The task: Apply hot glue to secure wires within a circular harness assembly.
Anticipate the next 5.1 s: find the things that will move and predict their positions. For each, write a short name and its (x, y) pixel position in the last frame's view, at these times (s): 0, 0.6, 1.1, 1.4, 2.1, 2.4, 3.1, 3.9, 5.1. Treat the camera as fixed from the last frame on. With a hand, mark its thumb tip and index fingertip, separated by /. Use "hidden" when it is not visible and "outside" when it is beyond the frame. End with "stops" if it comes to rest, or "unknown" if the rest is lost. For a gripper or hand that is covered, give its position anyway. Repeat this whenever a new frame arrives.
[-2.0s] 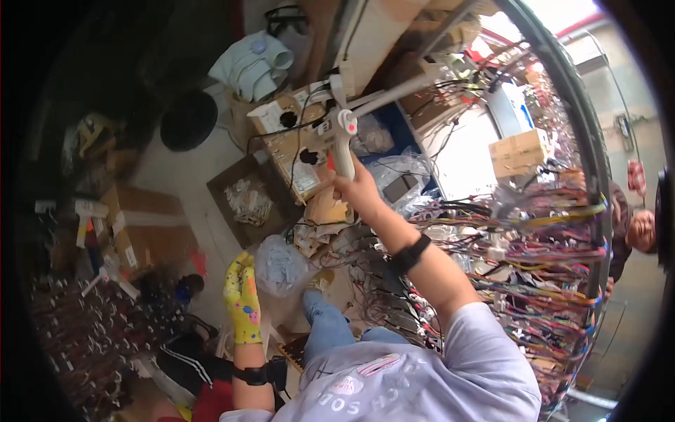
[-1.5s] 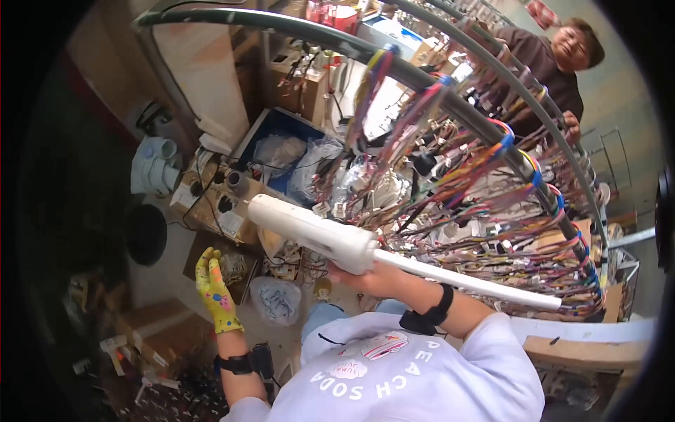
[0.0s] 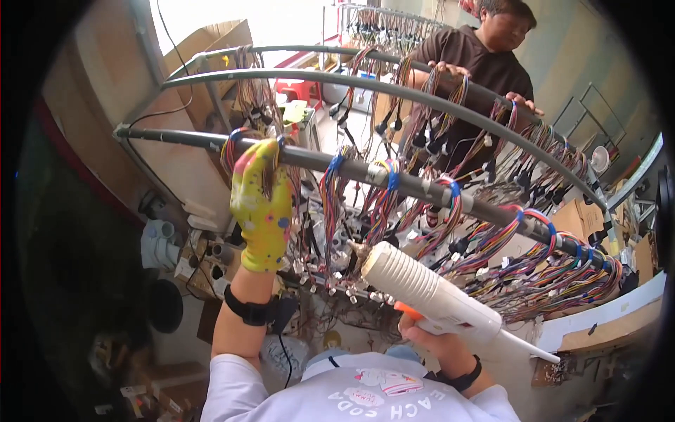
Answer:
white hot glue gun: (432, 295) (428, 280) (388, 289) (371, 284) (343, 280) (343, 284) (337, 282) (327, 283) (333, 286)
multicolored wire harness bundle: (232, 156) (232, 156) (242, 178) (245, 181) (249, 202) (248, 198) (245, 196) stops
multicolored wire harness bundle: (276, 174) (310, 185) stops
left hand: (279, 168)/(273, 146) (236, 236)/(225, 219) (286, 239)/(280, 223) (284, 246)/(280, 233) (269, 250)/(264, 238) (267, 251)/(262, 241) (264, 250)/(257, 241) stops
right hand: (405, 334)/(402, 307) (400, 327)/(394, 294) (368, 329)/(360, 300) (358, 328)/(352, 290) (340, 322)/(331, 283) (343, 320)/(332, 290) (335, 315)/(318, 290) (319, 312)/(309, 288) (328, 316)/(318, 304)

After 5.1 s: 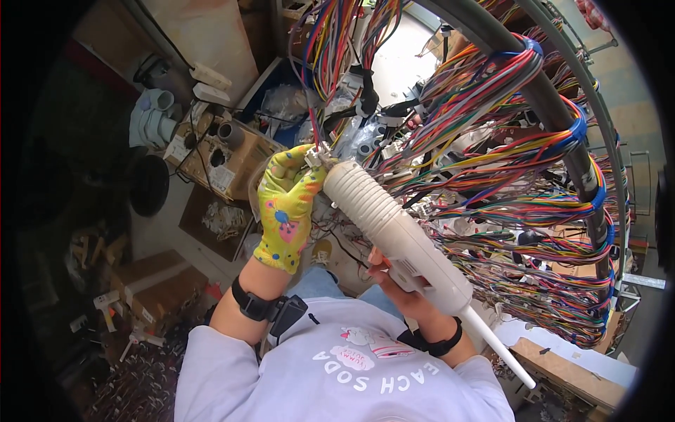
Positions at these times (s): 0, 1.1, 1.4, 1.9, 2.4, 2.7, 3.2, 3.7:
left hand: (320, 168)/(309, 150) (320, 169)/(308, 148) (318, 168)/(308, 148) (305, 161)/(311, 138) (302, 162)/(310, 139) (298, 160)/(325, 143) (280, 164)/(331, 149) (283, 163)/(329, 148)
right hand: (379, 275)/(375, 260) (378, 275)/(374, 258) (381, 273)/(380, 253) (406, 269)/(391, 244) (382, 274)/(385, 255) (383, 283)/(377, 251) (401, 268)/(387, 243) (379, 277)/(384, 246)

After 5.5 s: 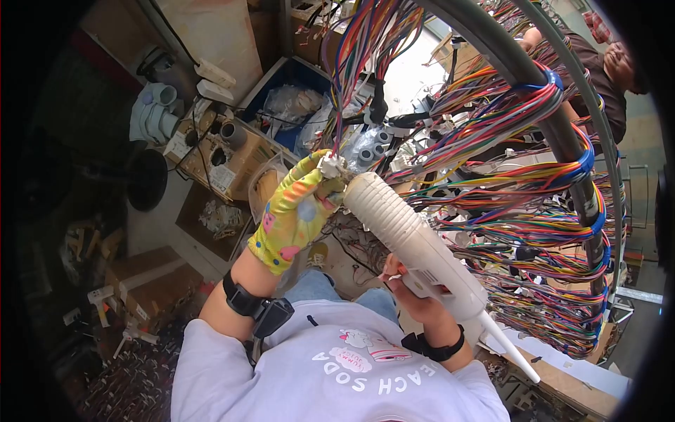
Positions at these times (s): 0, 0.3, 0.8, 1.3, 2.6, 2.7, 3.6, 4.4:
right hand: (387, 291)/(383, 259) (391, 283)/(400, 271) (388, 281)/(400, 268) (386, 282)/(383, 270) (403, 281)/(398, 268) (426, 282)/(402, 255) (394, 281)/(397, 275) (394, 282)/(399, 276)

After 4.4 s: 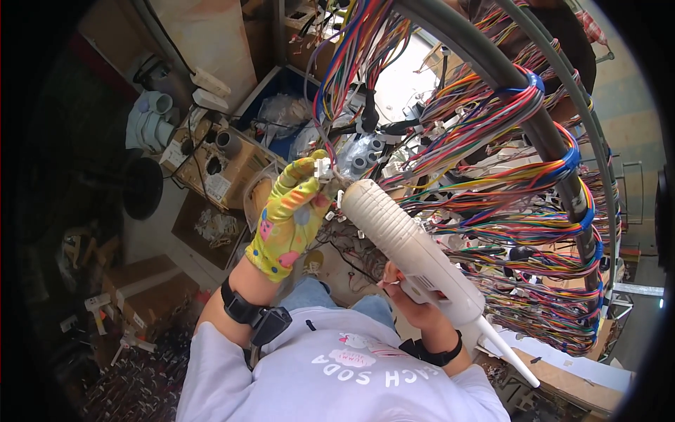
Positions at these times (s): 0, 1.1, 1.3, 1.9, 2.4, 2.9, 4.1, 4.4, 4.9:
white hot glue gun: (413, 252) (414, 247) (414, 244) (438, 264) (460, 299) (468, 306) (493, 311) stops
multicolored wire harness bundle: (341, 66) (343, 57) (339, 58) (348, 58) (354, 71) stops
multicolored wire harness bundle: (468, 131) (468, 131) (468, 131) (468, 131) (468, 131) (452, 155) (483, 169) (468, 156) (452, 145)
left hand: (308, 185)/(307, 162) (305, 176)/(324, 162) (302, 178)/(321, 162) (302, 171)/(322, 150) (350, 184)/(357, 162) (406, 188)/(395, 160) (411, 207)/(400, 167) (403, 204)/(387, 167) (395, 187)/(384, 159)
right hand: (389, 286)/(393, 279) (390, 280)/(403, 268) (388, 282)/(396, 272) (408, 301)/(421, 260) (423, 328)/(440, 292) (433, 334)/(443, 305) (460, 340)/(474, 314) (457, 338)/(472, 309) (458, 336)/(468, 310)

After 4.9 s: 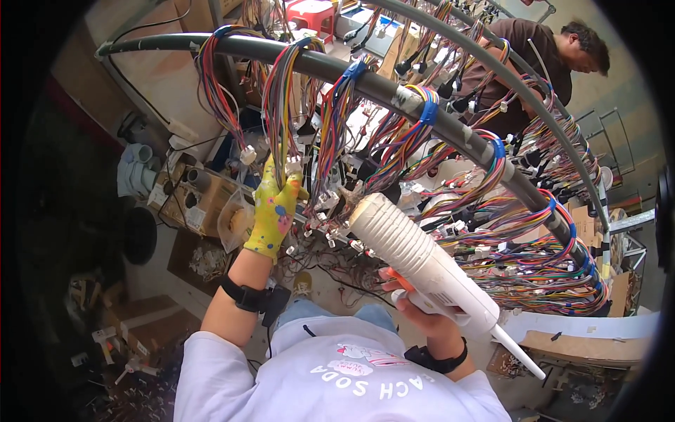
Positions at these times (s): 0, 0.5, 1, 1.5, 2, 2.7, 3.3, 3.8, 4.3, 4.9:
white hot glue gun: (424, 265) (422, 265) (419, 266) (418, 267) (419, 269) (423, 267) (399, 260) (376, 267) (360, 257) (363, 258)
multicolored wire harness bundle: (278, 114) (278, 111) (283, 112) (276, 116) (271, 110) (279, 115) (266, 123) (278, 118) stops
left hand: (296, 172)/(289, 154) (295, 177)/(294, 156) (300, 180)/(301, 164) (290, 163)/(272, 140) (286, 163)/(272, 135) (296, 205)/(289, 197) (284, 210)/(292, 195) (298, 207)/(291, 190) (293, 203)/(284, 187) (295, 202)/(284, 187)
right hand: (397, 302)/(395, 270) (398, 300)/(397, 269) (398, 300)/(394, 271) (395, 302)/(393, 275) (395, 303)/(395, 275) (401, 307)/(398, 275) (383, 303)/(378, 267) (362, 306)/(364, 272) (361, 283)/(355, 257) (354, 291)/(352, 264)

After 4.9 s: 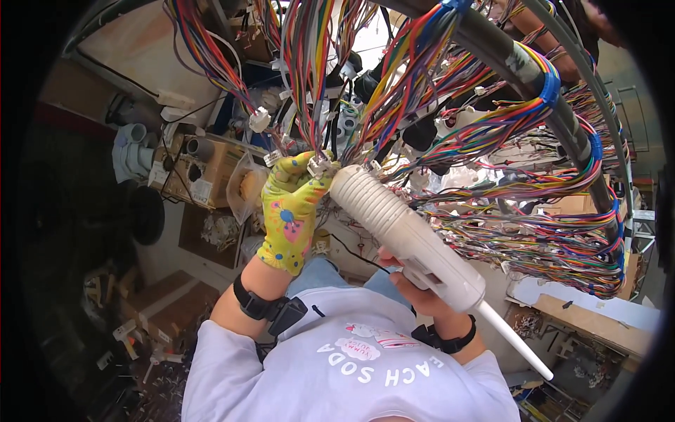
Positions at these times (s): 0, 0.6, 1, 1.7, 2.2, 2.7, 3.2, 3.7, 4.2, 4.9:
multicolored wire harness bundle: (306, 65) hidden hidden (307, 77) (287, 85) (297, 79) (303, 77) (309, 76) (312, 76) (316, 75)
right hand: (398, 277)/(395, 246) (395, 273)/(392, 251) (407, 275)/(394, 244) (398, 275)/(396, 242) (416, 276)/(407, 238) (404, 271)/(406, 239) (399, 276)/(394, 249) (399, 273)/(389, 252) (402, 269)/(397, 253) (401, 271)/(399, 250)

